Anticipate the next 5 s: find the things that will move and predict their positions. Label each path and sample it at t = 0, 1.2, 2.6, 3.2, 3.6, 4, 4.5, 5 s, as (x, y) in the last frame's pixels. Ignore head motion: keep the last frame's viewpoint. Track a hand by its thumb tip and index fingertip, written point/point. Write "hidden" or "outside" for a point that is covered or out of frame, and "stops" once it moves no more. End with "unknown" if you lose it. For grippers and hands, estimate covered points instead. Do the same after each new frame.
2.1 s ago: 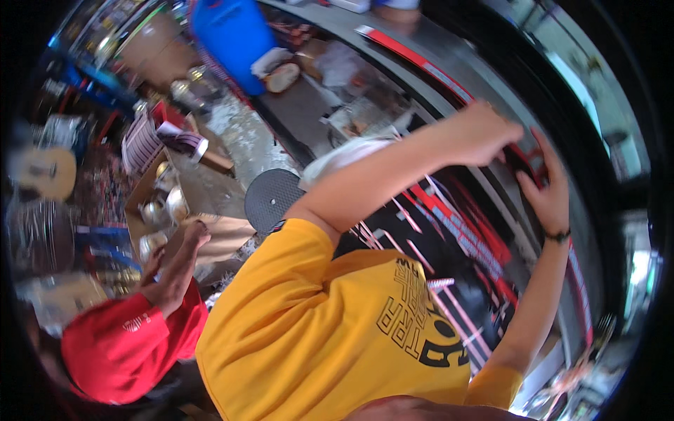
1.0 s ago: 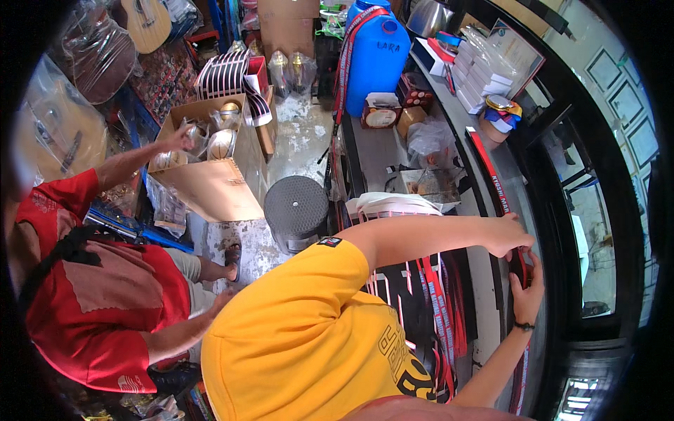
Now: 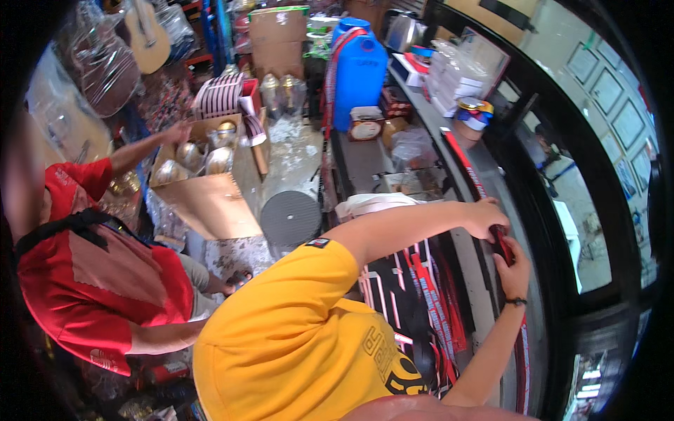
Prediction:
stack of red printed medal ribbons: (505, 249) (501, 248) (495, 255) (501, 262) (505, 266) (501, 248) (507, 261) (508, 262)
left hand: (490, 245)/(502, 236) (466, 188)/(481, 183) (439, 137)/(453, 137) (441, 137)/(451, 140) (433, 140)/(462, 138) (441, 144)/(465, 135) (446, 144)/(459, 143) (448, 143)/(457, 144)
right hand: (496, 258)/(504, 239) (494, 247)/(497, 237) (492, 249)/(496, 239) (496, 255)/(501, 240) (497, 262)/(504, 246) (485, 228)/(503, 211) (459, 164)/(469, 155) (458, 164)/(462, 159)

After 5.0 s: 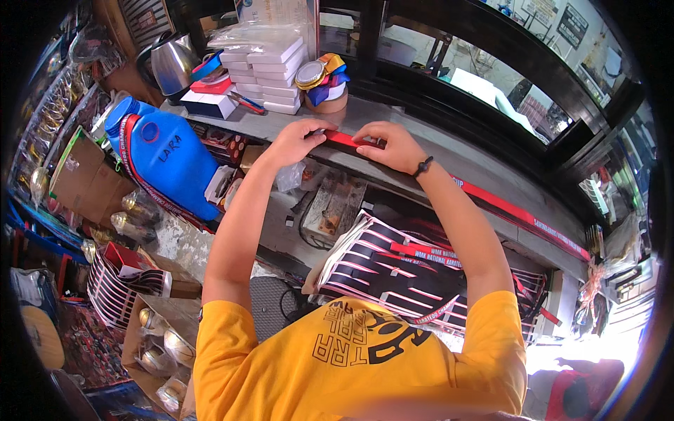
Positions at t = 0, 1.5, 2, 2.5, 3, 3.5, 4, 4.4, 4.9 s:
stack of red printed medal ribbons: (488, 198) (486, 196) (486, 198) (478, 194) stops

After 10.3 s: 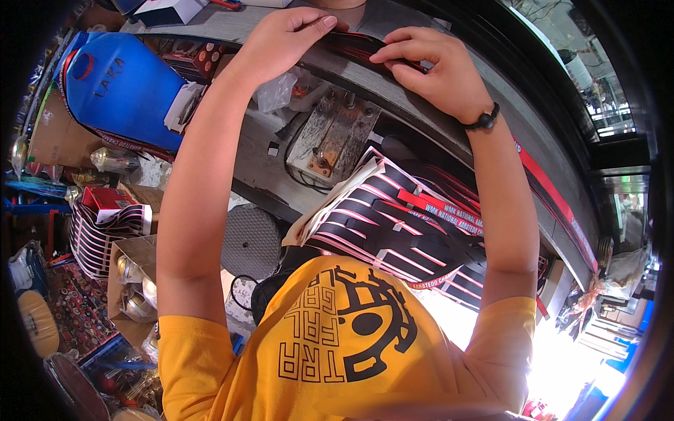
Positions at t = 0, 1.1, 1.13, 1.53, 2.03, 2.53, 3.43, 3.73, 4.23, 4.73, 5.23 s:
stack of red printed medal ribbons: (535, 171) (536, 179) (536, 179) (534, 181) (534, 181) (533, 181) stops

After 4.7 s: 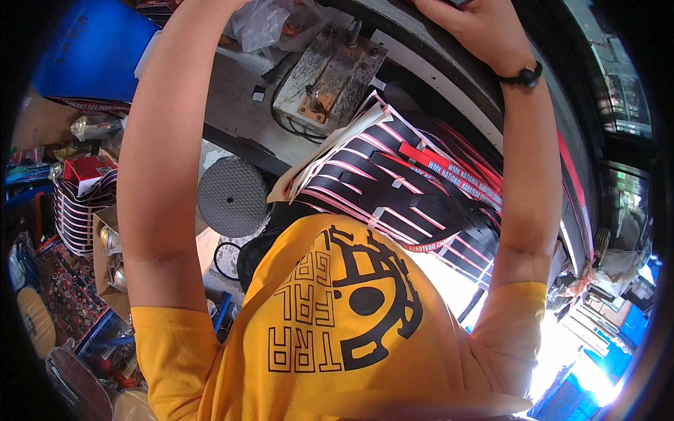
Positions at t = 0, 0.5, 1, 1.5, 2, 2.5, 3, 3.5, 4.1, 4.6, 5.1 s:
right hand: outside (413, 2)/outside (421, 1)/outside outside outside (419, 4)/outside (421, 3)/outside (419, 1)/outside (423, 1)/outside (421, 0)/outside (408, 9)/outside

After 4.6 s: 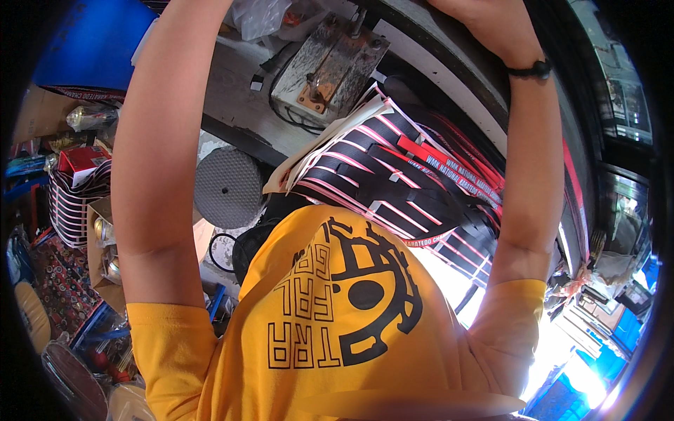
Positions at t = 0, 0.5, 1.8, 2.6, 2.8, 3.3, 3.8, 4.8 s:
stack of red printed medal ribbons: (571, 165) (571, 156) (574, 146) (576, 149) (576, 150) (575, 151) (576, 151) (537, 97)
right hand: outside (414, 1)/outside outside outside outside outside outside outside

